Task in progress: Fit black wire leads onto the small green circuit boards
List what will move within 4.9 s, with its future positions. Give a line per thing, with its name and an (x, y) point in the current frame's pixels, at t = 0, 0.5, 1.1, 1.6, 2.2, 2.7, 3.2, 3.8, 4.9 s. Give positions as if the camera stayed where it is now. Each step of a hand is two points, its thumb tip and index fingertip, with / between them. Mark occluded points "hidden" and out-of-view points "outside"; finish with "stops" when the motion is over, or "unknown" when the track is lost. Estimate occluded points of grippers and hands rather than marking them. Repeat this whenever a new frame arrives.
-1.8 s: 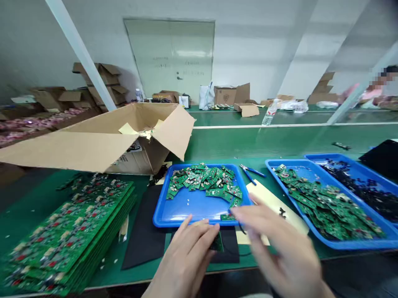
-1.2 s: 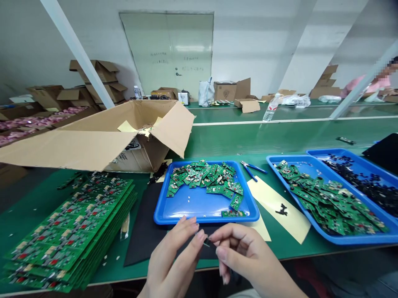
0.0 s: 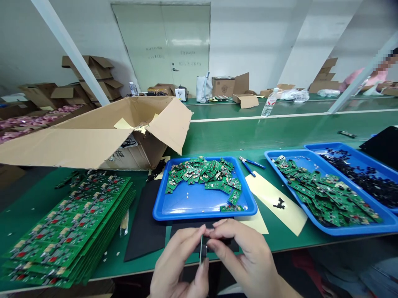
small green circuit board: (201, 248) (200, 242) (203, 240) (206, 233) (197, 231) (189, 230) (211, 239) (205, 240) (207, 231)
thin black flexible strip: (208, 240) (207, 233) (209, 234) (218, 217) (222, 223) (263, 241) (236, 270) (212, 240) (213, 226)
left hand: (201, 258)/(206, 231) (195, 239)/(209, 221) (203, 238)/(217, 241) (207, 237)/(220, 225) (201, 249)/(217, 234) (181, 232)/(187, 227) (200, 263)/(218, 247) (197, 242)/(202, 236) (204, 236)/(212, 217)
right hand: (213, 242)/(208, 246) (218, 237)/(209, 241) (222, 228)/(211, 236) (228, 233)/(209, 230) (223, 228)/(215, 203) (308, 237)/(301, 246) (220, 235)/(207, 222) (214, 241)/(212, 246) (213, 232)/(211, 232)

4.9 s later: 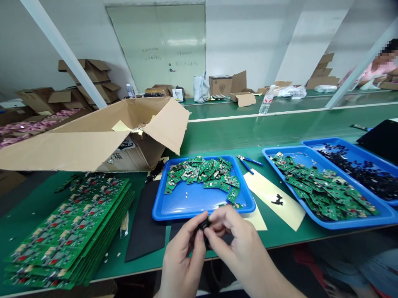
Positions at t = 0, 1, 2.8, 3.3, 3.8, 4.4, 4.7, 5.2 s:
small green circuit board: (211, 185) (211, 185) (211, 185) (213, 178) (213, 189) (212, 205) (210, 218) (202, 216)
thin black flexible strip: (210, 224) (277, 227) hidden hidden (248, 190) (227, 206) (249, 188) (245, 213)
right hand: (209, 230)/(207, 230) (271, 200)/(267, 206) unknown

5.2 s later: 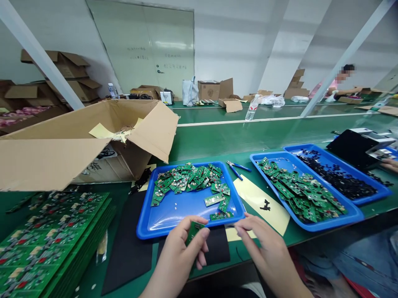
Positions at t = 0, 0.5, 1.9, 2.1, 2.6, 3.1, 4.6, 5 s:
small green circuit board: (195, 234) (212, 260) (213, 243) (215, 243) (222, 253) (220, 248) hidden (220, 236)
thin black flexible strip: (239, 227) (238, 249) (221, 229) (220, 232) (238, 250) (227, 243) (251, 237) (250, 233)
left hand: (214, 227)/(211, 228) (215, 238)/(222, 226) (220, 228)/(218, 258) (221, 232)/(218, 261) (225, 245)/(226, 271) (223, 249)/(232, 265) (209, 242)/(224, 227) (211, 235)/(220, 221)
right hand: (240, 230)/(234, 234) (223, 241)/(218, 250) (230, 229)/(218, 232) (229, 232)/(220, 237) (236, 229)/(225, 207) (226, 240)/(232, 249) (228, 237)/(218, 224) (230, 237)/(226, 233)

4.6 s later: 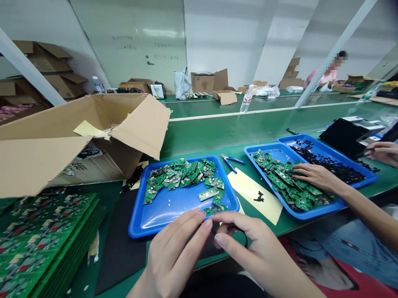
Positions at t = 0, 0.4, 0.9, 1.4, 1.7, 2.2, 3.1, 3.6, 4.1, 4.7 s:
small green circuit board: hidden (211, 232) (209, 232) (202, 217) (202, 221) (206, 223) (213, 228) (205, 228) (208, 231) (207, 221)
thin black flexible strip: (239, 233) (238, 229) (234, 230) (221, 222) (224, 220) (214, 216) (237, 232) (232, 231) (231, 232) (225, 222)
left hand: (198, 241)/(211, 225) (200, 233)/(207, 219) (204, 242)/(210, 214) (200, 218)/(209, 204) (200, 212)/(209, 208) (207, 217)/(215, 220) (204, 233)/(215, 223) (198, 231)/(202, 225) (206, 237)/(209, 216) (204, 225)/(212, 212)
right hand: (216, 234)/(207, 222) (217, 235)/(214, 230) (210, 234)/(213, 236) (214, 216)/(203, 218) (215, 214)/(206, 210) (223, 213)/(209, 215) (238, 211)/(223, 206) (210, 237)/(206, 230) (211, 232)/(211, 235) (212, 224)/(211, 218)

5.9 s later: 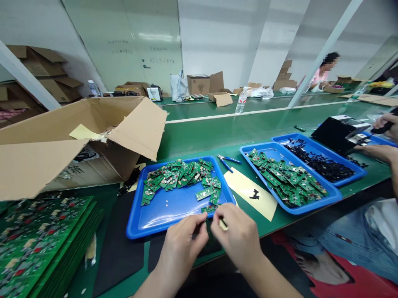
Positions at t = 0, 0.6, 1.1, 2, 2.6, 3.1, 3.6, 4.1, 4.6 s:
small green circuit board: (208, 223) (231, 207) (291, 174) hidden hidden hidden hidden hidden hidden
small green circuit board: (205, 194) (205, 194) (204, 191) (176, 227) (187, 240) (181, 234) (189, 236) (191, 231) (189, 228)
thin black flexible strip: (223, 223) (246, 208) (230, 212) (192, 222) (210, 215) (204, 234) (203, 223) (202, 219) (207, 222)
left hand: (203, 225)/(210, 219) (210, 202)/(211, 193) (208, 192)/(205, 191) (192, 227)/(187, 235) (198, 242)/(194, 253) (202, 231)/(195, 238) (198, 223)/(202, 224) (197, 224)/(208, 217) (196, 219)/(205, 226)
right hand: (223, 210)/(218, 219) (240, 210)/(244, 200) (283, 174)/(291, 167) (197, 227)/(188, 227) (214, 220)/(206, 236) (199, 235)/(197, 240) (208, 226)/(202, 233) (205, 225)/(201, 234) (207, 221)/(199, 226)

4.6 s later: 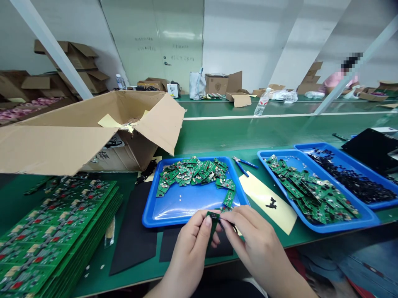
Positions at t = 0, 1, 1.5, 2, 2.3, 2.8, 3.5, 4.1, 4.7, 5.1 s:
small green circuit board: (212, 225) (217, 225) (219, 225) (219, 228) (218, 229) (211, 219) (213, 223) (218, 225) (219, 219) (222, 225)
thin black flexible strip: (228, 222) (224, 217) (228, 232) (225, 231) (222, 229) (216, 223) (217, 214) (222, 222) (227, 227) (227, 230)
left hand: (216, 216)/(224, 226) (220, 224)/(226, 239) (207, 226)/(223, 214) (210, 229)/(215, 218) (219, 237)/(217, 220) (218, 230)/(213, 204) (212, 221)/(224, 206) (219, 221)/(220, 245) (211, 221)/(223, 206) (214, 225)/(220, 213)
right hand: (228, 221)/(218, 224) (228, 227)/(210, 225) (230, 213)/(216, 211) (223, 231)/(225, 237) (221, 228)/(222, 231) (220, 224)/(217, 234) (227, 220)/(218, 221) (230, 218)/(219, 223) (233, 210)/(227, 231) (225, 230)/(225, 250)

